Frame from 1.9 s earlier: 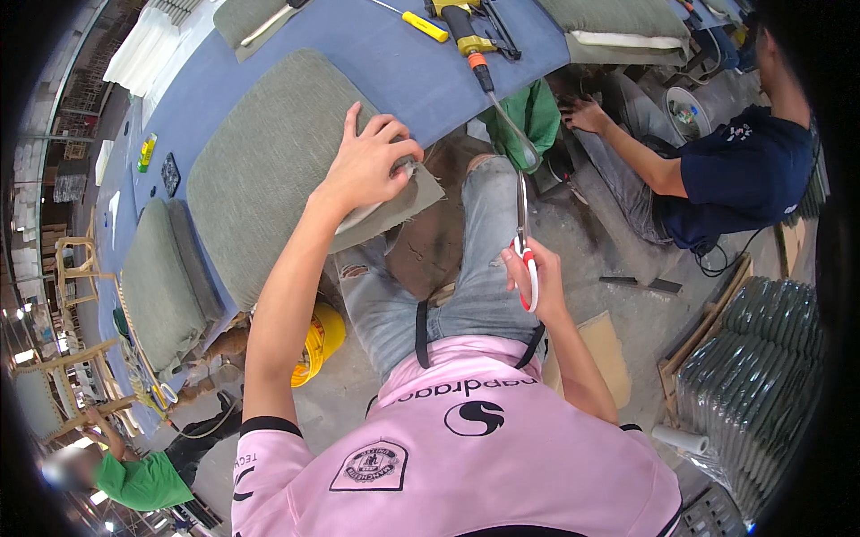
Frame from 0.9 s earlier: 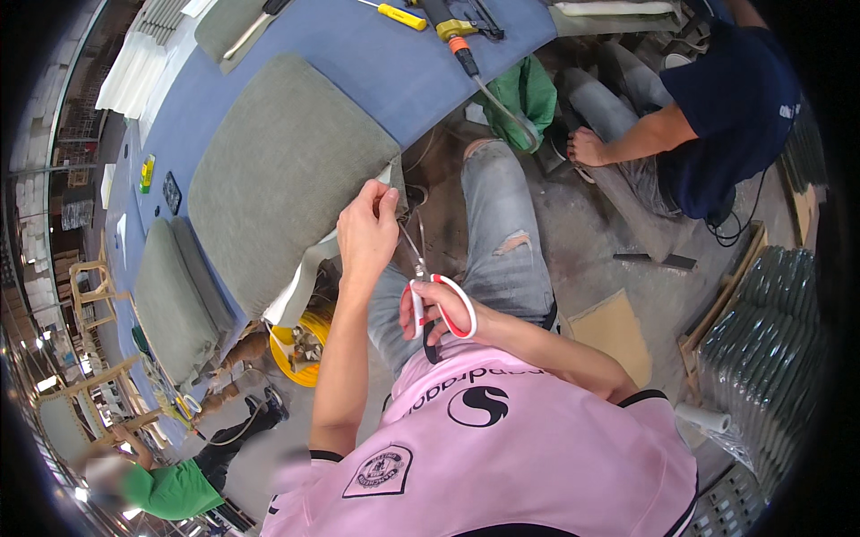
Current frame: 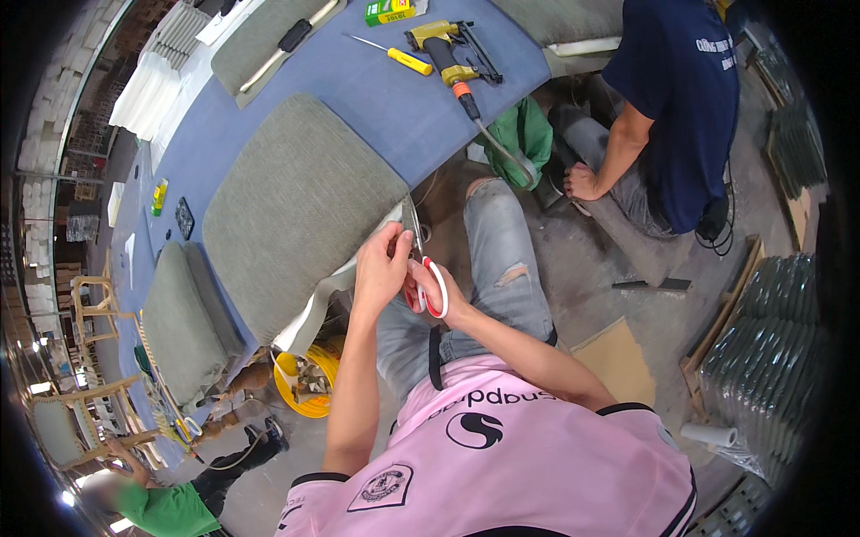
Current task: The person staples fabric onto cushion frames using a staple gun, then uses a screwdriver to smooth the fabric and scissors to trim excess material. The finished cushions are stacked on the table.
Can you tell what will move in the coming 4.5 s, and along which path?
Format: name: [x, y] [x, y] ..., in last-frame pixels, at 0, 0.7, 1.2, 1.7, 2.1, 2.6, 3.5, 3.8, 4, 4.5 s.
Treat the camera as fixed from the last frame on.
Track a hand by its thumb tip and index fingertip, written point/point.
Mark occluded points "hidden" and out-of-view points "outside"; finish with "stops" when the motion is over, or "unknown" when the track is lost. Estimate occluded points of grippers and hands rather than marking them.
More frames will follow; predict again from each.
red and white handled scissors: [423, 266] [475, 311] [464, 272] [480, 302] [458, 252] [440, 243] [446, 237] [503, 263] [515, 250] [515, 242]
grey-green cushion with open fabric edge: [298, 212] [301, 232] [293, 227] [292, 226] [289, 223] stops
left hand: [407, 233]/[399, 244] [397, 317]/[390, 320] [409, 319]/[400, 324] [344, 296]/[342, 297] [391, 157]/[395, 150] [394, 166]/[400, 160] [399, 167]/[402, 160] [423, 189]/[417, 173] [430, 179]/[429, 168] [416, 223]/[413, 218]
right hand: [409, 261]/[410, 290] [469, 324]/[493, 330] [467, 292]/[499, 277] [475, 317]/[494, 319] [451, 276]/[469, 273] [434, 249]/[455, 253] [436, 248]/[457, 254] [495, 255]/[501, 261] [507, 251]/[510, 259] [504, 243]/[507, 253]

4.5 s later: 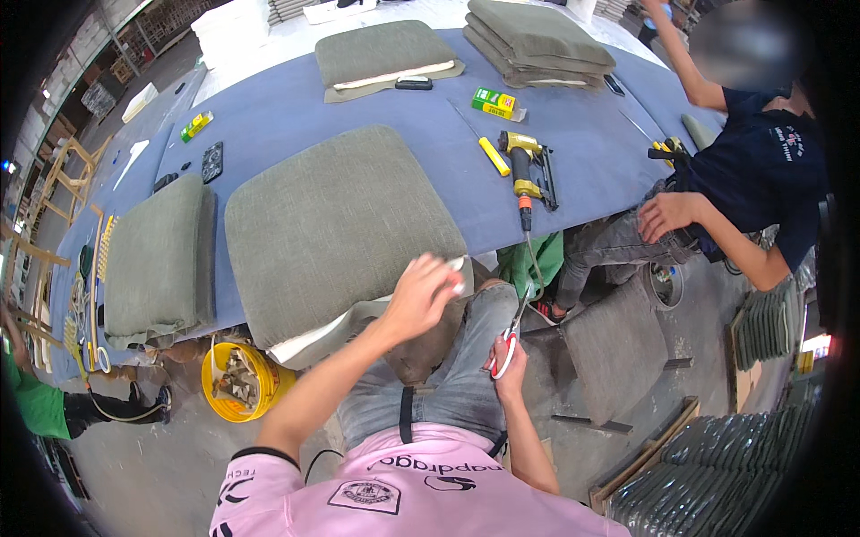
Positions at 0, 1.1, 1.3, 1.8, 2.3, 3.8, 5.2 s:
red and white handled scissors: [509, 340] [467, 156] stops
left hand: [451, 292]/[451, 286] [259, 321]/[242, 296] [286, 318]/[276, 291] [273, 332]/[264, 311] [283, 325]/[276, 304] [271, 329]/[263, 309] [272, 331]/[262, 310]
right hand: [497, 337]/[494, 347] [476, 362]/[489, 338] [474, 351]/[486, 332] outside unknown

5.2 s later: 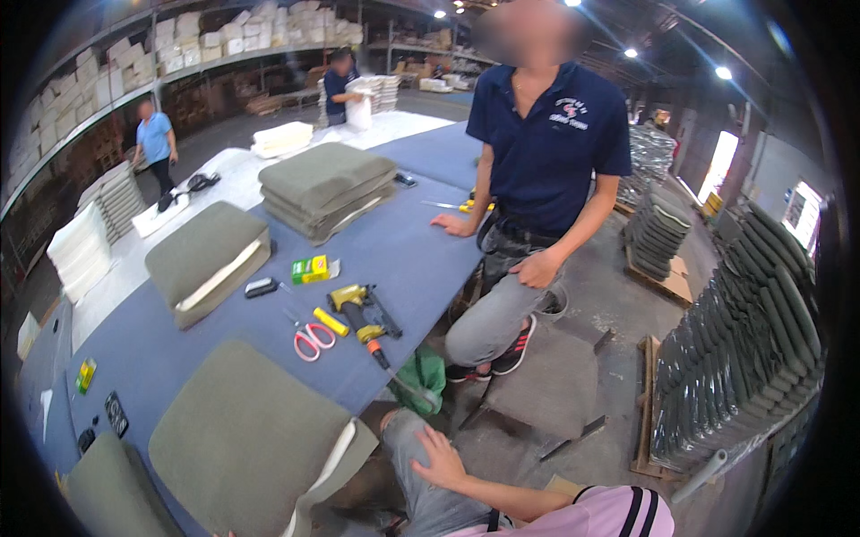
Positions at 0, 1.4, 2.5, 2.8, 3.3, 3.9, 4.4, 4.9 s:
left hand: outside/[233, 536] [431, 505]/[413, 482] outside outside outside outside stops

